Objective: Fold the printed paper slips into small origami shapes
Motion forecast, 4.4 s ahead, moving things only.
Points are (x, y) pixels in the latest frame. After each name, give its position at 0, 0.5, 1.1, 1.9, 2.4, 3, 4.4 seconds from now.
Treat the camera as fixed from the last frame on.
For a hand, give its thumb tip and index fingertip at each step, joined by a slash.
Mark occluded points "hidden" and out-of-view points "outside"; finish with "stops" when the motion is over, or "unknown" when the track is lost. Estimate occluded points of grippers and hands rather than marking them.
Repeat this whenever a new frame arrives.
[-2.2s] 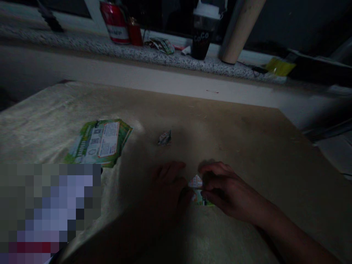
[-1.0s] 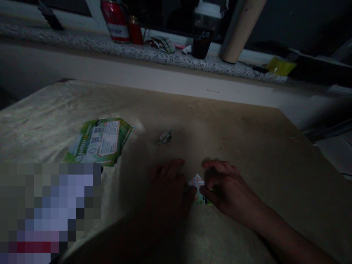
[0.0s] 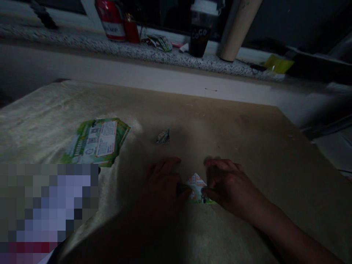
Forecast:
folded printed paper slip: (196, 190) (196, 190) (192, 186) (195, 188) (195, 188) (196, 179) (190, 186)
left hand: (185, 189)/(180, 193) (178, 189)/(175, 192) (178, 189)/(176, 190) (174, 190)/(179, 186) (177, 189)/(181, 189) (178, 181)/(181, 188) (180, 188)/(183, 195)
right hand: (208, 192)/(211, 195) (216, 190)/(218, 191) (194, 192)/(203, 193) (211, 179)/(206, 174) (197, 177)/(199, 179) (208, 181)/(208, 184) (196, 200)/(191, 201)

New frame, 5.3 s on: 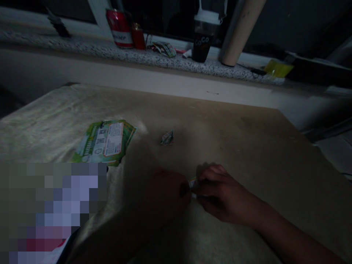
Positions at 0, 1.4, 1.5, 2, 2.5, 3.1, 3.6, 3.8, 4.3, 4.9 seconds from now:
folded printed paper slip: (193, 188) (203, 187) (203, 186) (201, 187) (201, 192) (199, 213) (200, 211) (200, 211) (201, 207) (202, 201)
left hand: (186, 190)/(183, 197) (189, 191)/(193, 186) (188, 192)/(194, 184) (187, 197)/(196, 184) (203, 188)/(201, 193) (209, 201)/(204, 206) (207, 201)/(203, 209) (206, 201)/(203, 207) (209, 198)/(206, 205) (201, 190)/(202, 194)
right hand: (201, 200)/(192, 198) (217, 190)/(209, 176) (218, 188)/(211, 175) (211, 181)/(206, 176) (209, 183)/(207, 181) (211, 201)/(205, 202) (206, 199)/(213, 205) (204, 198)/(218, 207) (206, 195)/(212, 205) (206, 195)/(210, 202)

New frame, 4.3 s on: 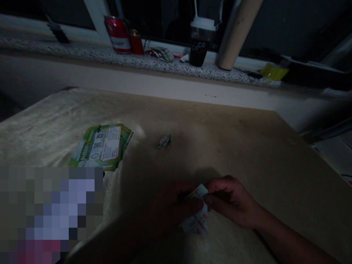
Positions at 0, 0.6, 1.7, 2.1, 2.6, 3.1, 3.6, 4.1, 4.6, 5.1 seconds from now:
folded printed paper slip: (198, 213) (199, 206) (195, 193) (200, 187) (195, 185) (195, 184) stops
left hand: (206, 203)/(203, 211) (198, 195)/(200, 199) (184, 173)/(181, 174) (187, 200)/(188, 189) (181, 199)/(187, 186) (181, 191)/(189, 187) (182, 191)/(189, 190) (183, 188)/(185, 189) (182, 188)/(185, 188) (183, 186)/(185, 185)
right hand: (203, 199)/(209, 210) (203, 199)/(207, 207) (204, 187)/(203, 178) (206, 176)/(207, 177) (207, 191)/(206, 182) (202, 196)/(199, 190) (203, 190)/(198, 191) (200, 184)/(205, 188) (201, 184)/(203, 186) (201, 183)/(203, 182)

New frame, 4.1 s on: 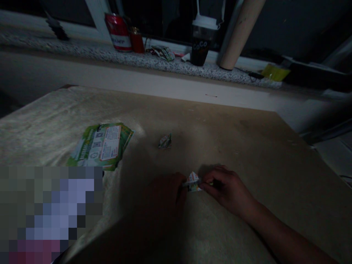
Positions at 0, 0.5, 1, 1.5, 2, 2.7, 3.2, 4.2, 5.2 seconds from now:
left hand: (183, 188)/(185, 189) (183, 188)/(185, 188) (183, 187)/(185, 185) (184, 186)/(187, 184) (183, 193)/(196, 187) (184, 192)/(195, 188) (188, 190)/(196, 181) (179, 188)/(184, 169) (181, 188)/(180, 191)
right hand: (201, 184)/(205, 188) (202, 185)/(203, 187) (202, 183)/(203, 183) (203, 182)/(205, 181) (201, 183)/(204, 182) (209, 183)/(208, 180) (202, 187)/(211, 193) (200, 187)/(210, 194) (201, 186)/(203, 188)

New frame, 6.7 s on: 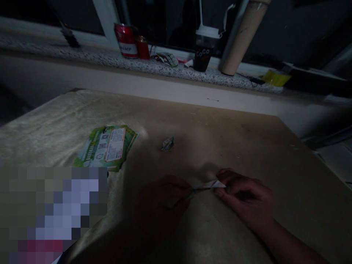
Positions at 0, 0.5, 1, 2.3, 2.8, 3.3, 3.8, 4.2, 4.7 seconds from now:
folded printed paper slip: (210, 186) (207, 180) (204, 190) (210, 185) (211, 201) (197, 201) (199, 199) (199, 200) (202, 194)
left hand: (188, 193)/(191, 200) (187, 188)/(175, 191) (191, 192)/(194, 192) (185, 191)/(190, 189) (190, 202)/(185, 193) (184, 183)/(180, 183) (182, 182)/(183, 182) (182, 183)/(185, 187) (187, 189)/(191, 188)
right hand: (217, 191)/(226, 198) (215, 186)/(230, 196) (211, 194)/(218, 184) (223, 185)/(221, 183) (229, 195)/(227, 190) (218, 203)/(219, 204) (216, 196)/(219, 199) (215, 198)/(220, 201) (213, 186)/(221, 185)

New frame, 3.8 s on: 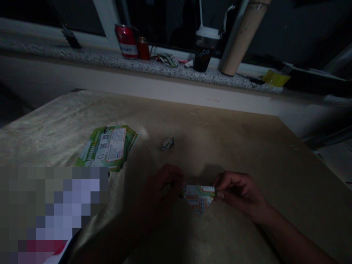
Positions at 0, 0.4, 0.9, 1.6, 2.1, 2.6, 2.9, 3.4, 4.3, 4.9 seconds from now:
folded printed paper slip: (199, 198) (200, 199) (202, 194) (198, 210) (200, 220) (200, 221) (200, 221) (200, 226) (200, 232) (200, 212)
left hand: (182, 181)/(183, 181) (182, 183)/(185, 187) (187, 189)/(191, 188) (199, 200)/(197, 211) (205, 202)/(199, 217) (204, 203)/(200, 216) (205, 203)/(199, 217) (207, 207)/(203, 222) (208, 212)/(197, 224) (202, 199)/(192, 215)
right hand: (216, 195)/(220, 198) (215, 198)/(220, 200) (213, 185)/(221, 185) (204, 200)/(208, 205) (206, 201)/(215, 217) (205, 202)/(214, 216) (206, 202)/(218, 218) (207, 210)/(216, 225) (205, 208)/(224, 222) (206, 196)/(218, 212)

